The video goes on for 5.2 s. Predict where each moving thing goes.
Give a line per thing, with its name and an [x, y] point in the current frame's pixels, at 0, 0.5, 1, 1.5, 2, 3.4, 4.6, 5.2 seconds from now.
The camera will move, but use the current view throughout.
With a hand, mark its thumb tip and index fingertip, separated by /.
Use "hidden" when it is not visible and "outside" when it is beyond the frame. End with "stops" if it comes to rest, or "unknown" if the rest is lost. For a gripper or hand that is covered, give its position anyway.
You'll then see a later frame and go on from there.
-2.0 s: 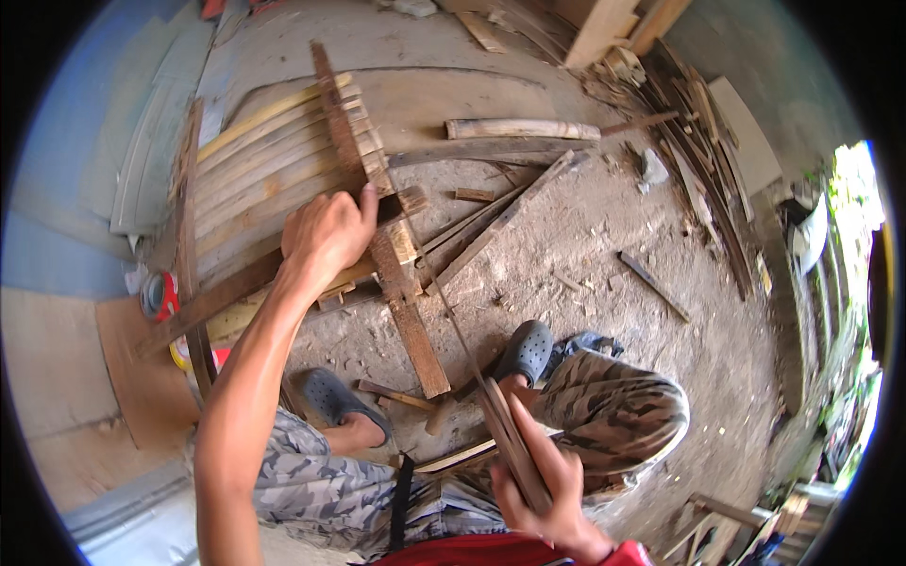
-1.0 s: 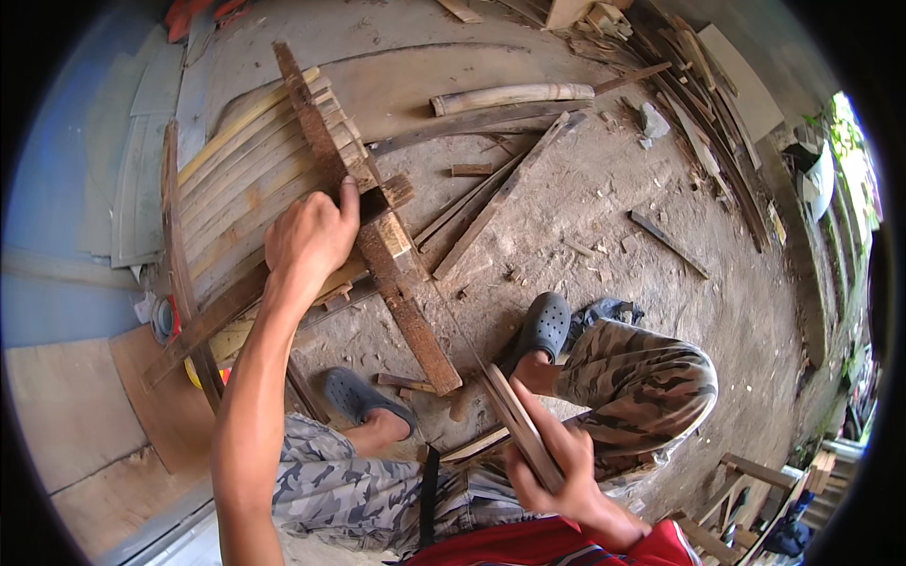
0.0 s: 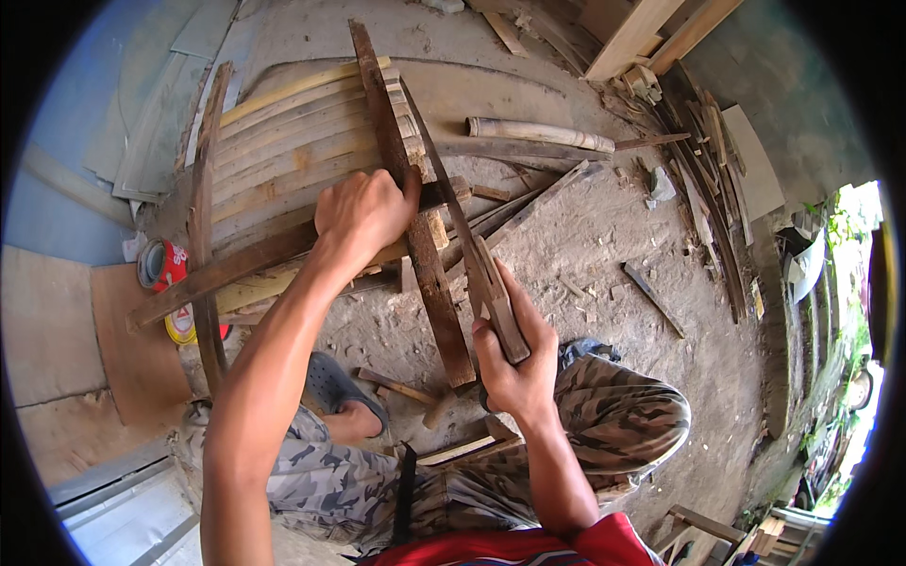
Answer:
hand saw with wooden handle: [462, 226] [469, 250] [498, 298] [502, 332] [488, 306] [482, 329] [499, 324] [470, 252]
left hand: [414, 170]/[378, 220] [418, 173]/[384, 215] [420, 173]/[393, 219] [415, 175]/[390, 218] [409, 175]/[384, 221] [404, 178]/[368, 212] [412, 179]/[384, 223] [413, 193]/[393, 231]
right hand: [483, 337]/[502, 275] [503, 372]/[518, 312] [527, 433]/[541, 380] [529, 474]/[545, 419] [514, 431]/[529, 371] [509, 446]/[527, 388] [524, 461]/[540, 406] [488, 385]/[505, 324]

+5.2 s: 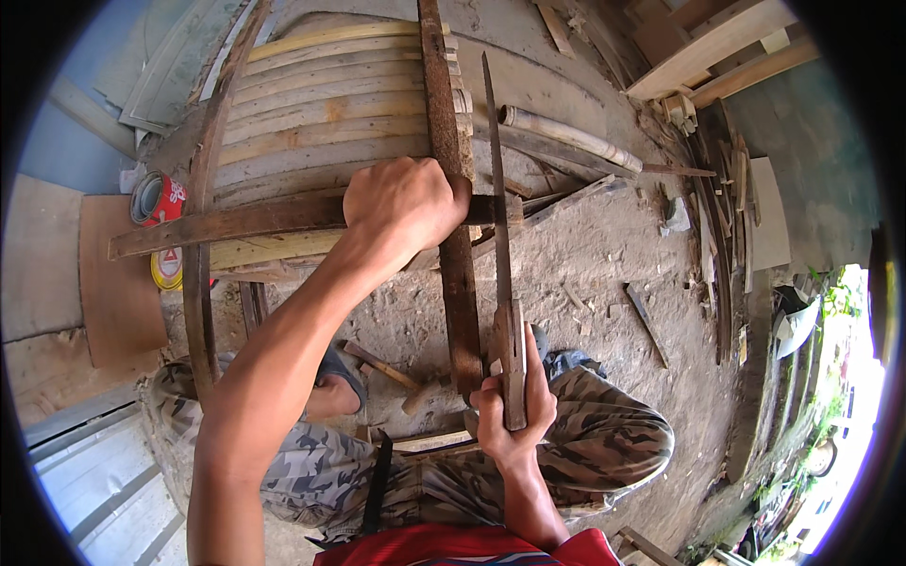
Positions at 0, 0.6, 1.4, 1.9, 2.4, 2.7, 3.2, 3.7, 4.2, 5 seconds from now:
hand saw with wooden handle: [503, 248] [502, 286] [514, 348] [498, 333] [502, 280] [506, 323] [514, 344] [511, 317] [503, 249] [512, 333]
left hand: [457, 173]/[424, 208] [446, 153]/[401, 191] [446, 150]/[406, 183] [435, 147]/[397, 179] [442, 149]/[400, 181] [446, 147]/[406, 187] [451, 148]/[413, 195] [451, 150]/[417, 197] [451, 150]/[420, 188] [454, 149]/[420, 189]
right hand: [496, 389]/[524, 329] [503, 412]/[537, 348] [518, 475]/[547, 423] [499, 446]/[533, 390] [503, 396]/[536, 336] [516, 446]/[544, 394] [518, 483]/[549, 431] [508, 452]/[535, 396] [503, 389]/[531, 333] [514, 468]/[540, 417]

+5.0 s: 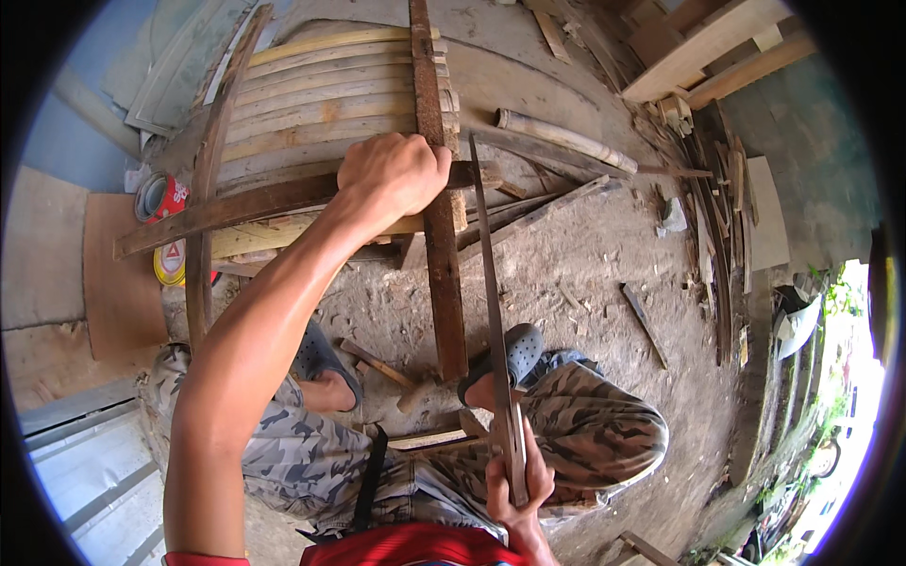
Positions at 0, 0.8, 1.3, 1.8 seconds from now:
hand saw with wooden handle: [495, 323] [491, 246] [491, 314] [494, 332]
right hand: [500, 458]/[525, 405] [499, 358]/[526, 297] [497, 443]/[526, 385] [502, 467]/[531, 414]

